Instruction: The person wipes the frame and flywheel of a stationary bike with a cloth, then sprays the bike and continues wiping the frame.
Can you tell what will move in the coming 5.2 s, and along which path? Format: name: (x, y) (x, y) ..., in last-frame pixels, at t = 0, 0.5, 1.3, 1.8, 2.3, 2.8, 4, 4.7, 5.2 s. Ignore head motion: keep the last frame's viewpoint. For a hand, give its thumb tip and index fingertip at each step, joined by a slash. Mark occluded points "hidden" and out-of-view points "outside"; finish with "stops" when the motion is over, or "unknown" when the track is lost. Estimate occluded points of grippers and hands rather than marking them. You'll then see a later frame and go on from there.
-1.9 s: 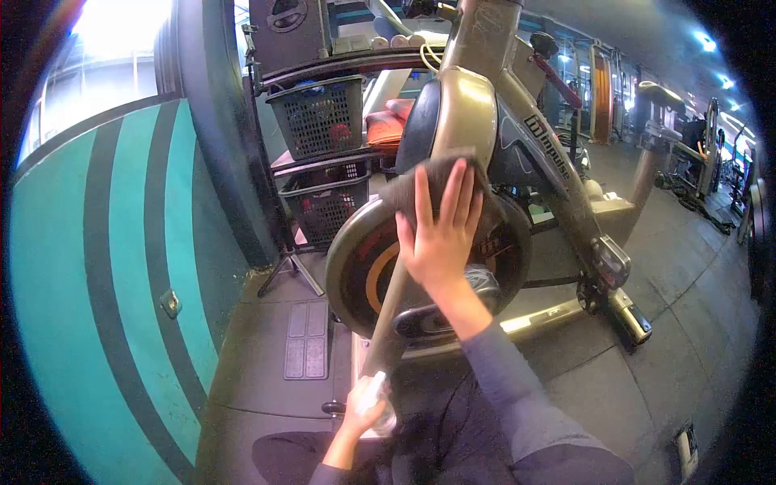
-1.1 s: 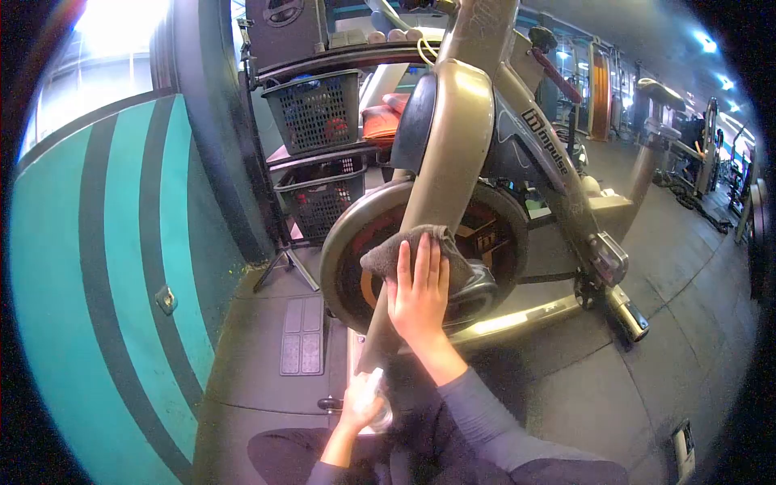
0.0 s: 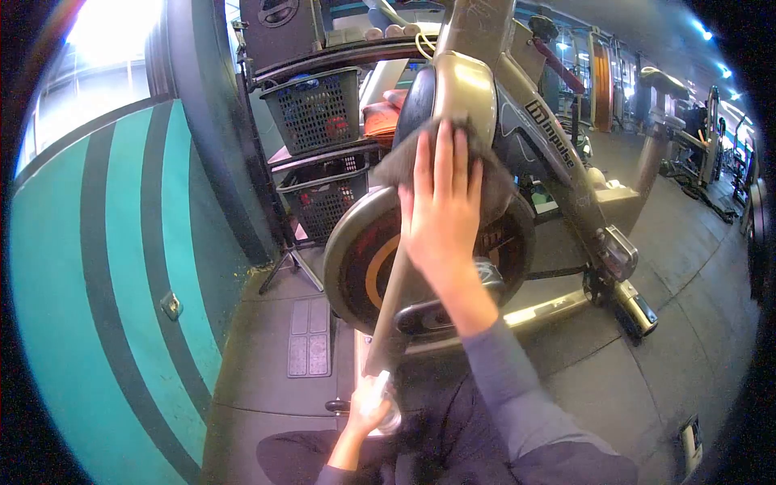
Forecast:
dark grey cloth: (443, 164) (455, 142) (533, 328) (466, 240) (429, 278) (443, 199) (415, 263) (425, 269) (435, 245)
spray bottle with white trigger: (383, 404) (383, 402) (389, 388) (375, 401) stops
left hand: (383, 400)/(388, 377) (388, 398)/(383, 375) (392, 380)/(389, 345) (381, 401)/(365, 362) (378, 400)/(361, 363) (376, 401)/(362, 365) (377, 401)/(369, 365) (381, 400)/(374, 368) (383, 401)/(383, 371)
right hand: (404, 190)/(426, 135) (416, 164)/(444, 108) (571, 315)/(549, 299) (467, 293)/(468, 210) (399, 324)/(378, 297) (427, 234)/(405, 200) (406, 292)/(375, 274) (419, 291)/(388, 278) (424, 288)/(392, 264)

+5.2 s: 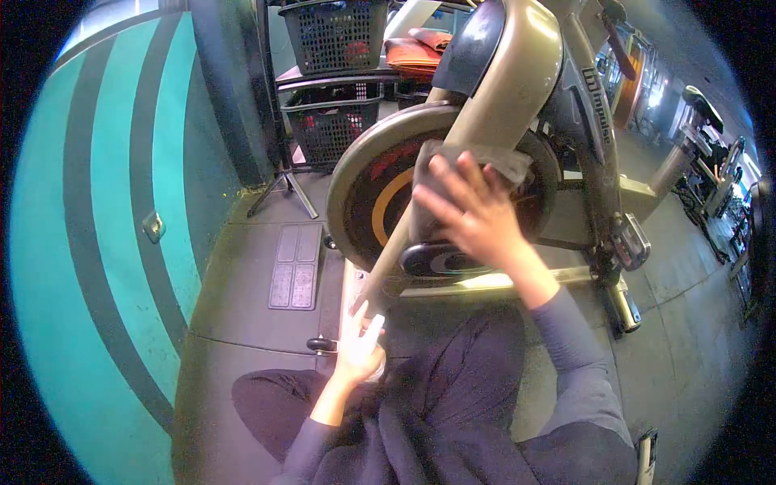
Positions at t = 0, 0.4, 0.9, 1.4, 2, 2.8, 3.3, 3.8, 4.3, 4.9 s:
dark grey cloth: (468, 182) (487, 127) (453, 200) (457, 168) (482, 133) (483, 147) (487, 133) (442, 203) (492, 142) (489, 141)
left hand: (374, 346)/(379, 313) (368, 346)/(365, 307) (371, 347)/(374, 313) (372, 346)/(373, 311) (370, 347)/(362, 304) (375, 346)/(370, 306) (370, 346)/(369, 307) (373, 349)/(372, 315) (373, 347)/(369, 307) (370, 348)/(373, 315)
right hand: (444, 226)/(419, 192) (467, 169)/(456, 112) (424, 237)/(402, 204) (419, 213)/(408, 159) (448, 172)/(469, 107) (461, 187)/(464, 124) (484, 155)/(480, 100) (420, 236)/(396, 204) (475, 169)/(482, 116) (487, 163)/(491, 120)

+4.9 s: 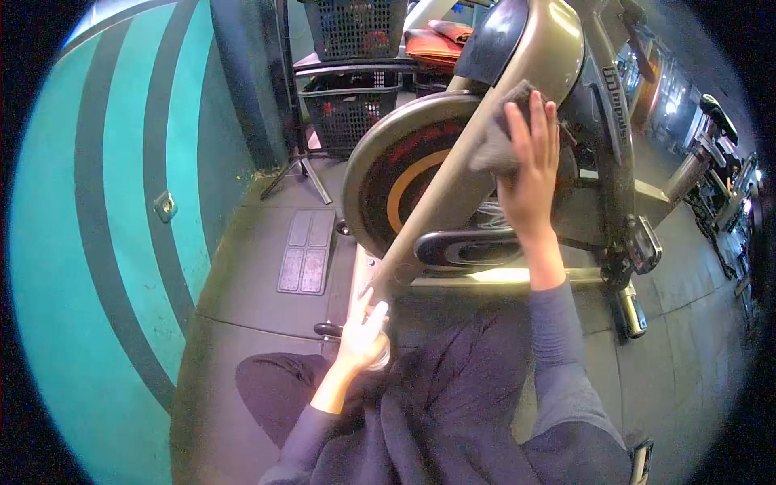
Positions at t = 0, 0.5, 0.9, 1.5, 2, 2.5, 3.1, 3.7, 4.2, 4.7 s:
dark grey cloth: (509, 131) (461, 245) (457, 243) (436, 261) (545, 302) (416, 243) (387, 273) (380, 287) (409, 249) (388, 274)
spray bottle with white trigger: (375, 335) (373, 332) (373, 331) (372, 334) (370, 344) (342, 352) (336, 357) stops
left hand: (377, 335)/(383, 302) (379, 336)/(377, 297) (378, 337)/(383, 304) (377, 336)/(378, 299) (376, 350)/(374, 310) (346, 348)/(326, 308) (344, 354)/(323, 311) (344, 352)/(325, 309) (345, 348)/(339, 320) (343, 352)/(341, 322)
right hand: (506, 154)/(512, 110) (453, 255)/(447, 230) (450, 255)/(445, 229) (427, 268)/(435, 240) (585, 307)/(560, 268) (375, 292)/(370, 242) (380, 287)/(365, 273) (370, 303)/(358, 287) (390, 269)/(380, 243) (379, 294)/(366, 280)

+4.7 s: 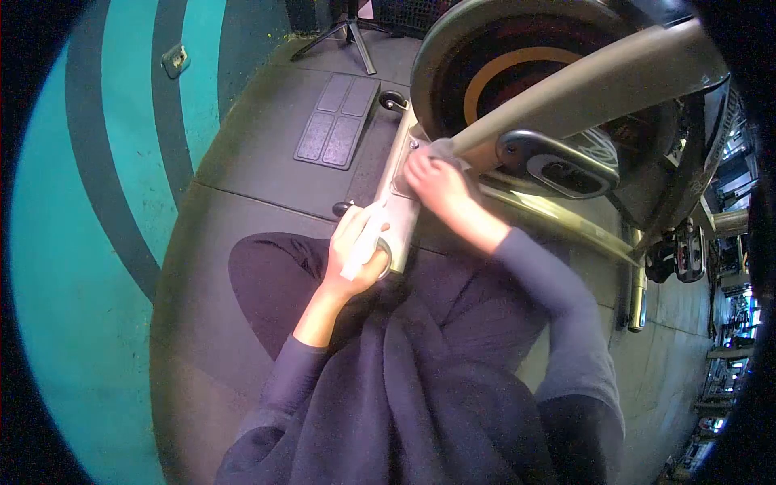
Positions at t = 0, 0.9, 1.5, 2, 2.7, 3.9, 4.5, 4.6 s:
dark grey cloth: (439, 164) (467, 152) (423, 174) (482, 139) (466, 152) (408, 208) (414, 223) (409, 214)
left hand: (376, 248)/(382, 208) (371, 249)/(377, 203) (372, 244)/(373, 198) (370, 248)/(373, 197) (371, 248)/(372, 198) (362, 240)/(360, 208) (367, 247)/(367, 207) (367, 250)/(368, 215)
right hand: (422, 183)/(411, 164) (437, 162)/(437, 139) (402, 188)/(398, 166) (448, 144)/(453, 132) (436, 157)/(438, 140) (376, 210)/(376, 188) (385, 232)/(383, 207) (377, 217)/(377, 196)

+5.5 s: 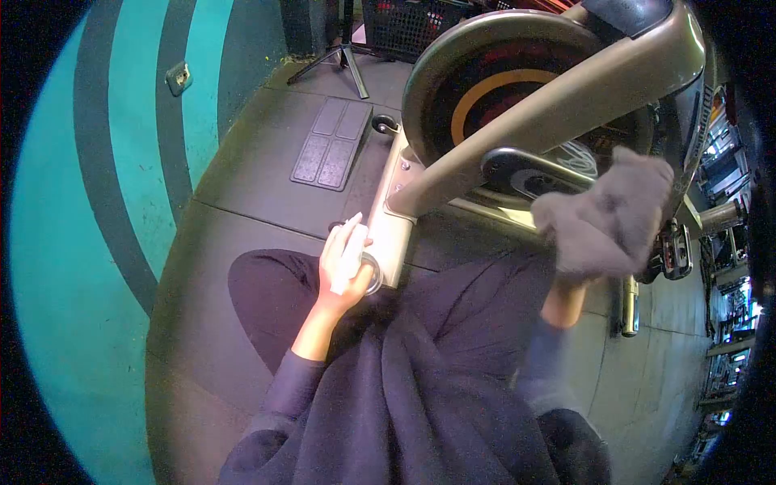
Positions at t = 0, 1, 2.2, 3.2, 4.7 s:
dark grey cloth: (604, 218) (447, 174) (417, 202) (437, 177) (442, 187)
left hand: (363, 260)/(363, 226) (364, 260)/(363, 221) (359, 262)/(367, 237) (358, 266)/(368, 244) (364, 261)/(366, 231)
right hand: (587, 219)/(599, 191) (451, 193)/(430, 168) (394, 220)/(398, 191) (421, 181)/(461, 170) (431, 187)/(474, 191)

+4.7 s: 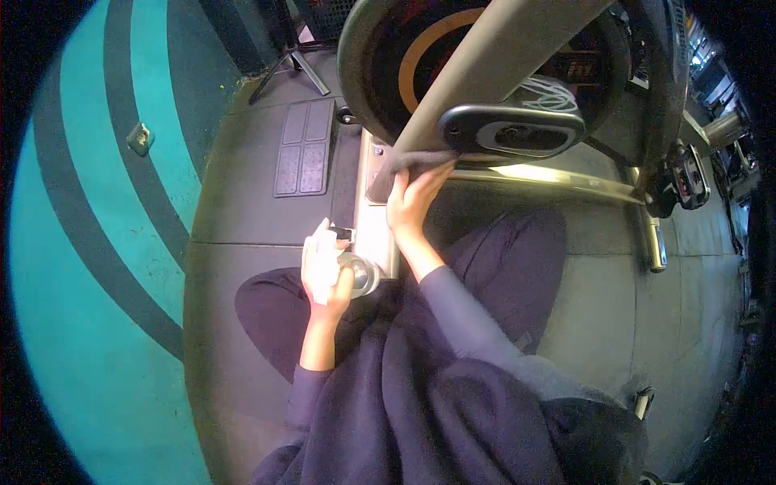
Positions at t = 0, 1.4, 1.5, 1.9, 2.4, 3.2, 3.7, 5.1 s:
dark grey cloth: (410, 166) (420, 154) (418, 158) (397, 188) (410, 166) (415, 161) (426, 235) (429, 131)
right hand: (398, 169)/(447, 160) (420, 142)/(461, 157) (411, 151)/(460, 159) (389, 183)/(432, 180) (395, 163)/(450, 165) (387, 161)/(453, 162) (426, 216)/(424, 194) (399, 154)/(394, 138)

